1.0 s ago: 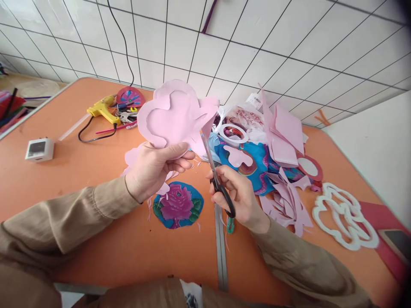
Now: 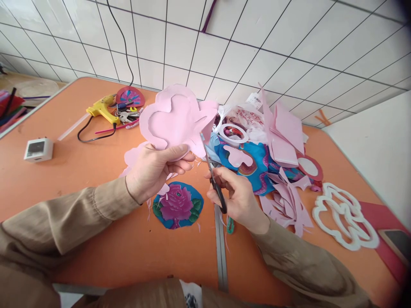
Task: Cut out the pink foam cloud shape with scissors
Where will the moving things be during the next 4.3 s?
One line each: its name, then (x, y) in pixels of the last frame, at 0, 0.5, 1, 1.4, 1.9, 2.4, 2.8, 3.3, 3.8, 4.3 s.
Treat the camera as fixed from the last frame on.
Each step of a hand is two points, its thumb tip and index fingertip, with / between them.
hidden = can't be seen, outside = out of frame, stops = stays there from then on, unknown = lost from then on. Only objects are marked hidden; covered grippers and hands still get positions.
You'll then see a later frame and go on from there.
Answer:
pink foam cloud shape: (177, 121) (177, 124) (179, 125) (179, 125) (179, 127) (178, 128) (166, 114) (189, 133) (211, 158) (213, 187)
black-handled scissors: (213, 177) (213, 177) (214, 178) (214, 178) (213, 178) (213, 177) (212, 172) (201, 198) (211, 211) (217, 227)
left hand: (192, 145)/(189, 157) (193, 145)/(190, 157) (193, 149)/(192, 160) (193, 148)/(192, 161) (194, 148)/(192, 162) (195, 148)/(192, 157) (184, 138)/(183, 146) (201, 162)/(195, 170) (220, 192)/(208, 194) (212, 215)/(204, 224)
right hand: (206, 190)/(204, 182) (205, 189)/(205, 181) (204, 191)/(207, 182) (205, 190)/(206, 182) (206, 190)/(206, 182) (204, 188)/(206, 181) (204, 187)/(205, 173) (210, 200)/(208, 201) (208, 209)/(207, 205) (283, 157)/(266, 158)

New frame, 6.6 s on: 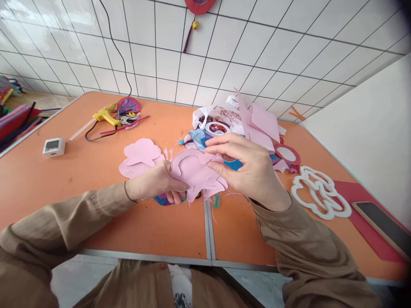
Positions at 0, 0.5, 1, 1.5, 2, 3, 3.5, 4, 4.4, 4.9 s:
pink foam cloud shape: (196, 172) (196, 172) (198, 174) (199, 176) (198, 176) (200, 170) (199, 172) (193, 178) stops
left hand: (192, 189)/(192, 188) (200, 189)/(193, 190) (200, 193)/(188, 195) (200, 196)/(187, 198) (198, 196)/(185, 201) (200, 192)/(184, 194) (196, 164)/(177, 180) (188, 158)/(196, 150) (189, 156)/(197, 155) (183, 142)/(175, 172)
right hand: (209, 158)/(203, 156) (210, 155)/(201, 153) (207, 157)/(208, 163) (202, 156)/(206, 160) (203, 156)/(204, 157) (208, 152)/(209, 146) (205, 154)/(207, 150) (201, 159)/(201, 158) (200, 159)/(201, 157) (197, 160)/(200, 158)

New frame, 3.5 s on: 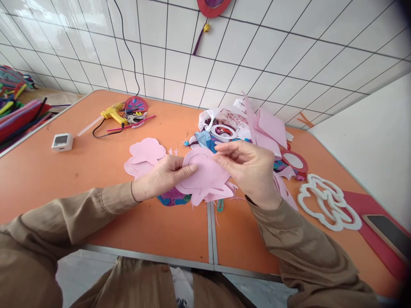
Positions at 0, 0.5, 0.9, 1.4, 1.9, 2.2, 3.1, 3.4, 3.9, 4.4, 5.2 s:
pink foam cloud shape: (205, 174) (200, 179) (200, 181) (198, 181) (201, 178) (199, 181) (197, 185) (197, 184) (197, 185) (197, 188) (205, 174)
left hand: (203, 165)/(182, 180) (196, 159)/(203, 151) (197, 157)/(204, 156) (192, 143)/(181, 173) (204, 166)/(191, 178) (203, 166)/(193, 180) (202, 164)/(195, 180) (203, 164)/(192, 180) (202, 166)/(192, 181) (200, 159)/(190, 177) (202, 188)/(195, 194)
right hand: (212, 155)/(214, 152) (208, 160)/(209, 159) (207, 161)/(208, 159) (204, 162)/(208, 159) (204, 158)/(210, 155) (202, 160)/(207, 158) (215, 147)/(206, 156) (209, 159)/(204, 159) (201, 164)/(210, 174) (200, 167)/(209, 175) (212, 157)/(216, 164)

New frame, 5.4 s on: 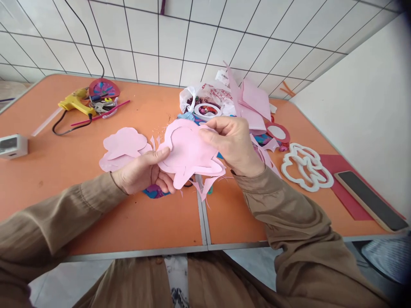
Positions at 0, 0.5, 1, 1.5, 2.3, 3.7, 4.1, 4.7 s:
pink foam cloud shape: (188, 150) (190, 136) (188, 137) (188, 136) (176, 166) (167, 147) (164, 144) (162, 135)
left hand: (173, 149)/(179, 179) (190, 168)/(184, 164) (184, 166)/(164, 177) (186, 161)/(176, 170) (173, 139)/(162, 161) unknown
right hand: (199, 131)/(205, 140) (208, 123)/(208, 131) (204, 121)/(207, 132) (205, 122)/(207, 131) (187, 147)/(189, 154) (181, 143)/(192, 157) (181, 148)/(190, 158) (202, 130)/(202, 133)

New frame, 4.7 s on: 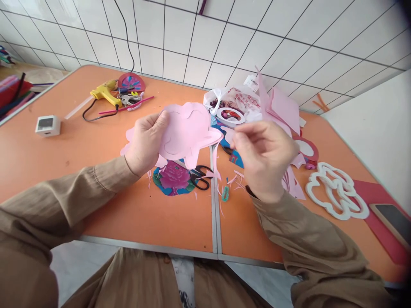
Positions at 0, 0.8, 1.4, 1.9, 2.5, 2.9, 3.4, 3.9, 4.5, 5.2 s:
pink foam cloud shape: (187, 132) (189, 132) (190, 135) (191, 135) (192, 138) (194, 136) (197, 135) (197, 135) (195, 136) (193, 138)
left hand: (168, 111)/(172, 125) (168, 114)/(175, 129) (172, 117)/(172, 137) (171, 118)/(173, 138) unknown
right hand: (235, 132)/(234, 135) (203, 149)/(181, 165) (201, 150)/(193, 168) (196, 151)/(195, 169) (199, 154)/(204, 172) (201, 152)/(203, 170) (203, 151)/(206, 169) (201, 151)/(204, 170) (200, 152)/(206, 171) (198, 155)/(204, 172)

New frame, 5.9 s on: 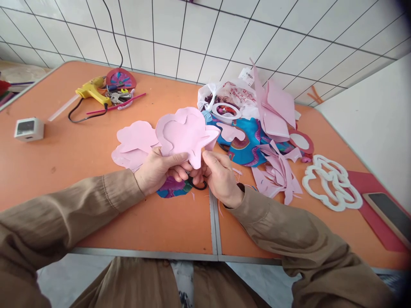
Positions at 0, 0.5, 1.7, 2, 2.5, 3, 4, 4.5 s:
pink foam cloud shape: (184, 135) (184, 136) (183, 135) (182, 136) (181, 139) (180, 141) (179, 139) (169, 162)
left hand: (194, 155)/(189, 166) (192, 154)/(189, 165) (189, 154)/(189, 164) (192, 155)/(189, 165) (170, 131)/(191, 159) (186, 143)/(186, 156) (169, 127)/(178, 141) (170, 120)/(165, 137)
right hand: (201, 149)/(193, 169) (198, 151)/(194, 170) (195, 153)/(195, 168) (194, 154)/(198, 170) (195, 153)/(198, 168) (194, 155)/(198, 171) (196, 153)/(198, 166) (194, 166)/(209, 176)

